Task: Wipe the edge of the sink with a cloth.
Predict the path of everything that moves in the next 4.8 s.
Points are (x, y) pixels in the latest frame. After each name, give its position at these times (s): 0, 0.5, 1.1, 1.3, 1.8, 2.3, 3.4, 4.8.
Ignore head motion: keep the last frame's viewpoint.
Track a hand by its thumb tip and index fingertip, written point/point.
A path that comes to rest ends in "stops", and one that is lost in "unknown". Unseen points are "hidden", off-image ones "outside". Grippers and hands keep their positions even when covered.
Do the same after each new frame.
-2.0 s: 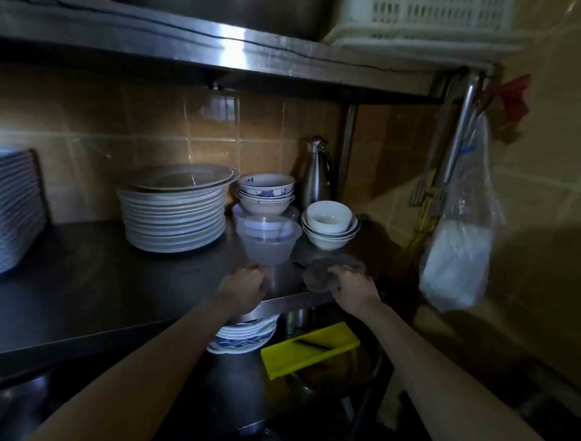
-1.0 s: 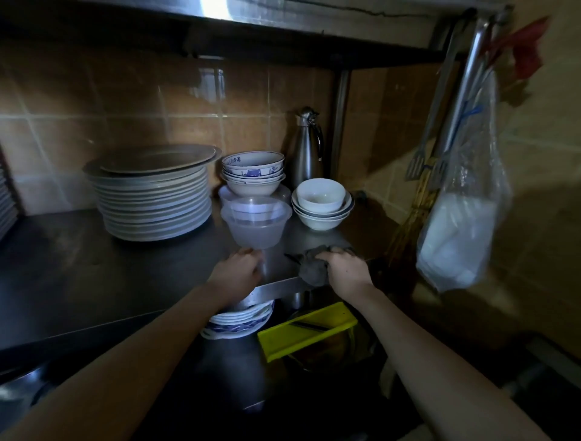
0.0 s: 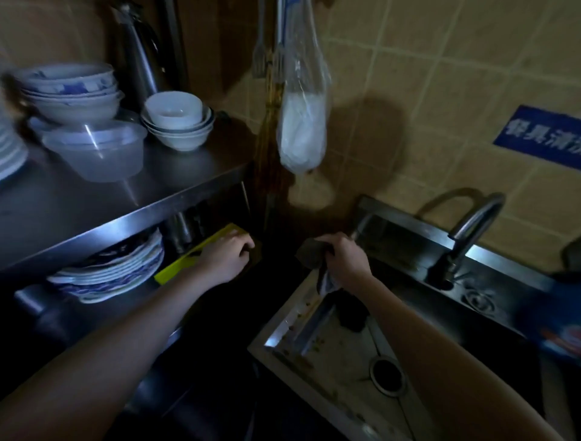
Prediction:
gray cloth: (319, 260) (307, 313) (287, 339) (286, 338) (305, 303) (290, 325) (291, 322) (343, 252)
left hand: (248, 249)/(253, 245) (256, 309)/(259, 300) (259, 351)/(257, 334) (261, 348)/(258, 333) (259, 348)/(257, 330) (260, 341)/(258, 331) (261, 339)/(258, 326) (309, 287)/(308, 272)
right hand: (329, 251)/(315, 241) (321, 304)/(307, 290) (295, 353)/(285, 334) (286, 355)/(284, 341) (307, 309)/(306, 296) (289, 338)/(285, 329) (297, 343)/(290, 326) (345, 257)/(340, 247)

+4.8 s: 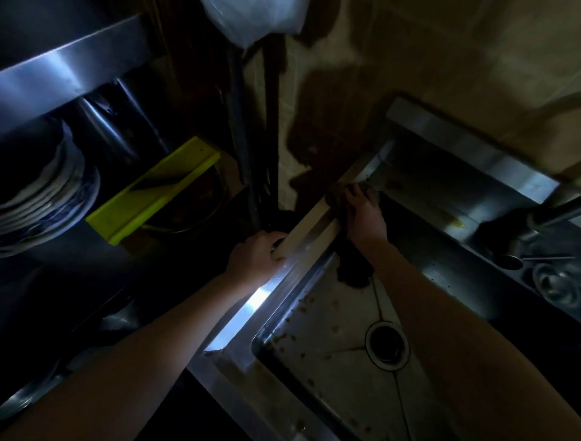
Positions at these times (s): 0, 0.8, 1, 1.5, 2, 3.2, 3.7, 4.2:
gray cloth: (347, 196) (354, 179) (368, 164) (383, 175) (445, 203) (454, 206) (382, 174) (451, 204)
left hand: (285, 257)/(287, 232) (312, 220)/(319, 208) (316, 217)/(320, 208) (319, 218)/(326, 207) (327, 225)/(339, 211) (323, 222)/(337, 213) (318, 223)/(332, 215) (318, 222)/(334, 211)
right hand: (350, 205)/(344, 187) (349, 183)/(345, 168) (363, 169)/(359, 157) (386, 184)/(381, 174) (434, 223)/(447, 206) (444, 233)/(453, 207) (381, 192)/(379, 169) (439, 227)/(447, 204)

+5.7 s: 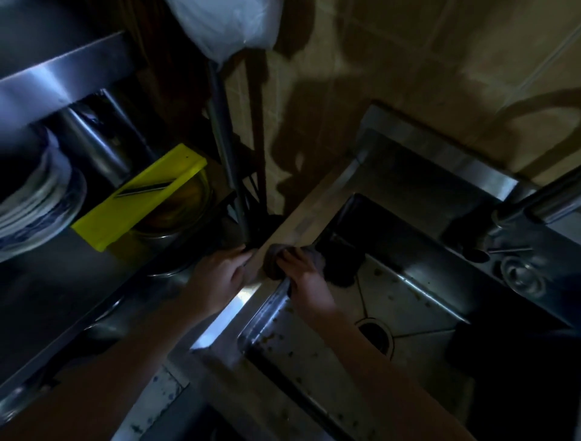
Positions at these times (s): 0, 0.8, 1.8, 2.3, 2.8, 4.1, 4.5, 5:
gray cloth: (289, 259) (287, 250) (256, 394) (269, 416) (231, 373) outside outside outside
left hand: (241, 269)/(251, 255) (181, 338)/(191, 316) (183, 376)/(196, 349) (205, 382)/(211, 358) (190, 361)/(199, 338) (263, 428)/(269, 396) outside/(286, 410) outside/(349, 435)
right hand: (295, 278)/(276, 255) (296, 266)/(283, 245) (271, 407)/(244, 398) (278, 425)/(268, 414) (229, 386)/(226, 351) outside outside outside

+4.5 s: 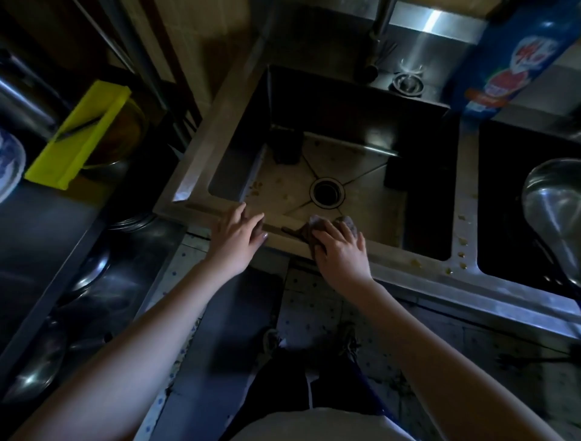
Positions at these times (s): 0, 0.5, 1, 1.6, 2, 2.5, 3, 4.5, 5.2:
gray cloth: (324, 231) (394, 251) (417, 257) (400, 251) (441, 258) (372, 241) (290, 220) (365, 242) (447, 253)
left hand: (265, 234)/(260, 214) (312, 230)/(307, 210) (340, 240)/(337, 222) (349, 238)/(344, 224) (364, 243)/(358, 228) (304, 238)/(301, 223) (219, 229)/(219, 213) (313, 234)/(307, 219) (386, 250)/(378, 232)
right hand: (318, 246)/(313, 230) (398, 278)/(392, 256) (420, 284)/(409, 260) (405, 278)/(396, 257) (456, 291)/(441, 271) (375, 269)/(363, 247) (290, 243)/(281, 224) (374, 262)/(364, 246) (467, 274)/(453, 273)

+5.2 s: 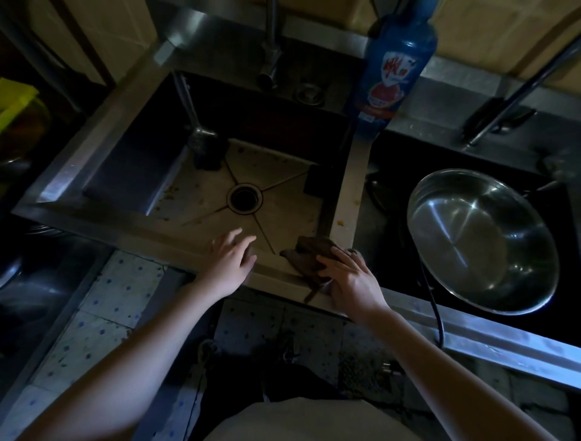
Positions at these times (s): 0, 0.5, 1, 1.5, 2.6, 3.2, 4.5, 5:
gray cloth: (314, 257) (332, 218) (335, 227) (341, 191) (341, 170) (345, 151) (346, 145) (344, 154)
left hand: (255, 254)/(254, 236) (253, 247)/(253, 231) (252, 241)/(251, 227) (256, 207)/(256, 195) (247, 175)/(249, 169) (255, 186)/(261, 177) (335, 248)/(342, 205) (336, 226)/(342, 191)
right hand: (330, 279)/(320, 278) (341, 231)/(333, 217) (325, 246)/(327, 237) (337, 201)/(355, 177) (335, 179)/(346, 165) (344, 156)/(350, 141) (351, 141)/(356, 131) (350, 157)/(352, 143)

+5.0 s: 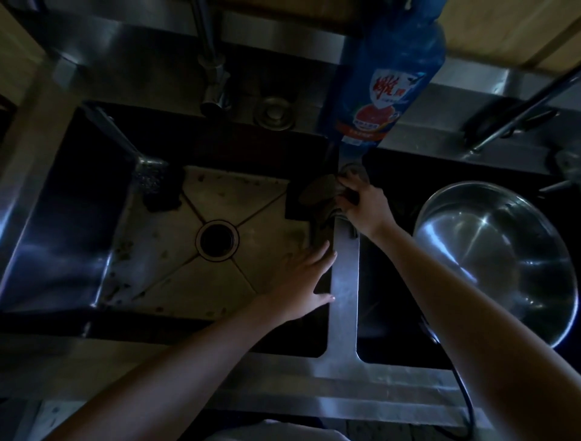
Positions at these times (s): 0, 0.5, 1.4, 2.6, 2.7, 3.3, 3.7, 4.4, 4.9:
gray cloth: (330, 193) (330, 197) (326, 315) (192, 344) (153, 337) (63, 331) (101, 310) (168, 183) (151, 90)
left hand: (335, 295)/(335, 246) (320, 304)/(325, 255) (258, 383)/(258, 362) (86, 338)/(93, 312) (46, 331)/(53, 307) outside outside (27, 245)/(25, 219) (37, 172)/(41, 149)
right hand: (338, 198)/(338, 177) (341, 202)/(341, 180) (335, 323)/(335, 294) (189, 367)/(207, 342) (153, 363)/(171, 340) (65, 350)/(79, 327) (107, 322)/(117, 307) (170, 195)/(182, 186) (148, 105)/(163, 98)

